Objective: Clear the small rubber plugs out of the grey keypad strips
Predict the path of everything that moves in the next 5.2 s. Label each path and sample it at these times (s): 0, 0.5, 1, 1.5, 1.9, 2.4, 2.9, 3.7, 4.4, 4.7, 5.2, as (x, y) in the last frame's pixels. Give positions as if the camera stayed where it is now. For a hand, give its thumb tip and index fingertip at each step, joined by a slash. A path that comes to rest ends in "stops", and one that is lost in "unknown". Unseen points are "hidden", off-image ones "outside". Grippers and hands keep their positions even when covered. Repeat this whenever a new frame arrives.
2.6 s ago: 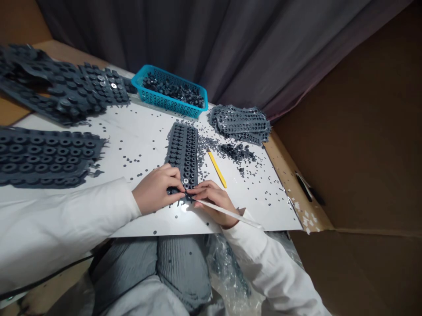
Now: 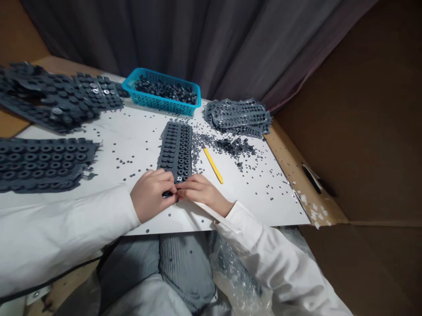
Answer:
long white stick tool: (221, 219) (224, 191) (220, 187) (221, 192) (219, 224) (230, 192) (220, 193) (216, 220) (221, 212) (224, 208) (223, 202)
right hand: (180, 198)/(176, 197) (190, 190)/(189, 187) (187, 198)/(186, 194) (187, 198)/(184, 196) (182, 198)/(181, 199) (193, 184)/(190, 182) (187, 196)/(184, 194) (184, 202)/(180, 200) (185, 204)/(181, 202) (186, 205)/(183, 205) (185, 201)/(183, 198)

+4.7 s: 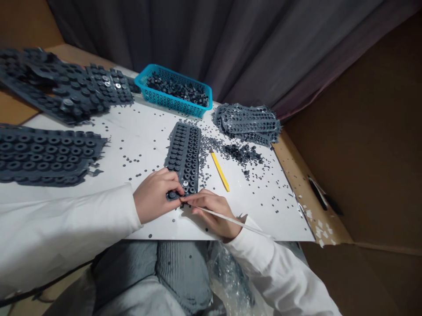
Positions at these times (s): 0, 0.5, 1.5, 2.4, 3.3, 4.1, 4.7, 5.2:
long white stick tool: (233, 221) (231, 214) (230, 210) (228, 215) (227, 204) (232, 209) (246, 203) (224, 238)
left hand: (183, 195)/(181, 197) (184, 195)/(183, 196) (183, 195)/(182, 197) (182, 194)/(181, 197) (184, 197)/(186, 197) (182, 196)/(182, 196) (188, 188)/(184, 193) (182, 193)/(183, 194)
right hand: (193, 214)/(189, 213) (192, 209)/(190, 205) (192, 208)/(188, 203) (190, 209)/(185, 204) (194, 213)/(188, 211) (193, 208)/(189, 203) (206, 193)/(203, 194) (191, 202)/(188, 205)

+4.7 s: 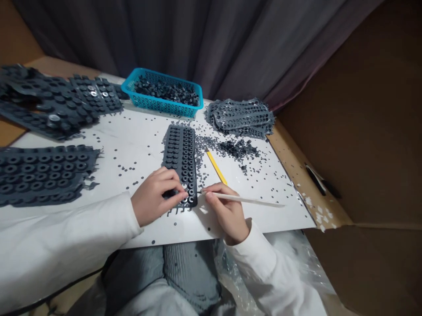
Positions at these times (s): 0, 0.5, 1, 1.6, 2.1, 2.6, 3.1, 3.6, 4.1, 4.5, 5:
long white stick tool: (244, 199) (226, 236) (221, 246) (217, 248) (218, 245) (218, 247) (208, 252) (212, 252) (227, 240) (222, 239) (227, 238)
left hand: (186, 191)/(183, 196) (181, 196)/(182, 197) (183, 195)/(181, 200) (183, 195)/(182, 200) (182, 196)/(180, 201) (183, 195)/(181, 201) (183, 195)/(180, 201) (182, 196)/(182, 199) stops
right hand: (204, 194)/(201, 195) (190, 205)/(188, 207) (190, 208)/(187, 205) (189, 207)/(186, 204) (189, 207)/(186, 205) (190, 208)/(186, 205) (189, 209)/(184, 203) (195, 206)/(193, 201) (194, 208)/(193, 206) (191, 207)/(189, 204) (198, 203)/(196, 203)

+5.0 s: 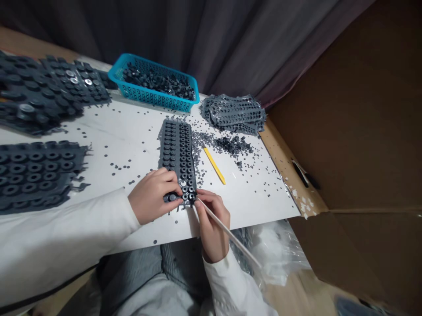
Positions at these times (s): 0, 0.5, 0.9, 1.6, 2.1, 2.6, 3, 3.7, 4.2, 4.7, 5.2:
long white stick tool: (229, 233) (233, 223) (219, 231) (211, 242) (221, 226) (239, 178) (219, 201) (217, 204) (217, 203) (217, 201) (216, 205)
grey rubber keypad strip: (177, 160) (175, 162) (174, 160) (173, 160) (175, 162) (179, 168) (179, 168) (179, 162) stops
left hand: (182, 196)/(180, 195) (171, 200)/(172, 194) (169, 198)/(169, 194) (170, 198)/(170, 194) (170, 201)/(169, 194) (171, 247)/(183, 219) (172, 234)/(177, 215) (167, 201)/(168, 198) stops
right hand: (199, 201)/(197, 200) (192, 206)/(190, 204) (179, 217)/(175, 212) (177, 211)/(171, 210) (192, 190)/(186, 187) (211, 173)/(210, 173) (185, 204)/(181, 200) (183, 208)/(180, 206) stops

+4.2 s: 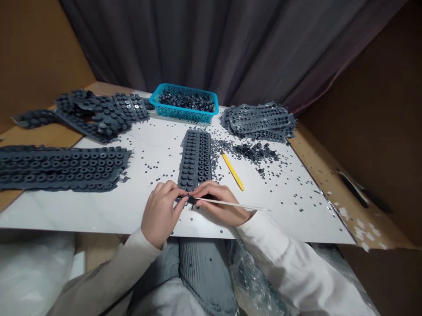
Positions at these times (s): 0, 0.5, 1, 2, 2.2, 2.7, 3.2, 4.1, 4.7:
long white stick tool: (231, 204) (230, 201) (229, 205) (230, 204) (229, 206) (220, 230) (227, 197) (234, 179) (225, 195)
left hand: (185, 196)/(186, 196) (186, 196)/(186, 196) (185, 195)/(186, 196) (184, 200)/(186, 195) (184, 199)/(186, 196) (183, 198)/(186, 200) (182, 200)/(188, 196) (184, 201)/(189, 196) (184, 203)/(190, 204)
right hand: (196, 203)/(194, 199) (197, 201)/(195, 199) (196, 203)/(194, 200) (198, 199)/(196, 196) (196, 201)/(194, 197) (195, 195)/(191, 192) (194, 192)/(193, 189) (203, 175)/(204, 175) (197, 186)/(196, 185)

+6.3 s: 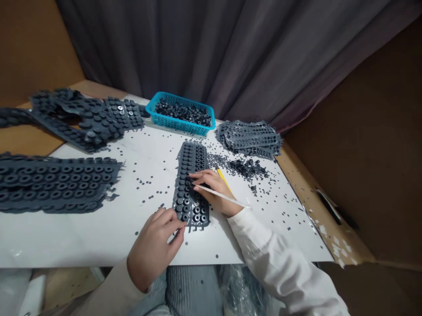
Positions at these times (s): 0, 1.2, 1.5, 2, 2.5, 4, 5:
long white stick tool: (223, 196) (224, 192) (223, 195) (225, 185) (222, 185) (216, 190) (221, 173)
left hand: (180, 225)/(186, 228) (180, 225)/(187, 228) (180, 226)/(186, 228) (180, 227)/(187, 228) (189, 242)/(195, 243) (200, 248)/(206, 243) (201, 250)/(205, 243)
right hand: (194, 186)/(194, 186) (196, 185)/(196, 185) (194, 189)/(193, 189) (202, 171)/(202, 172) (196, 179)/(195, 180) (195, 174)/(192, 175) (200, 165)/(198, 166)

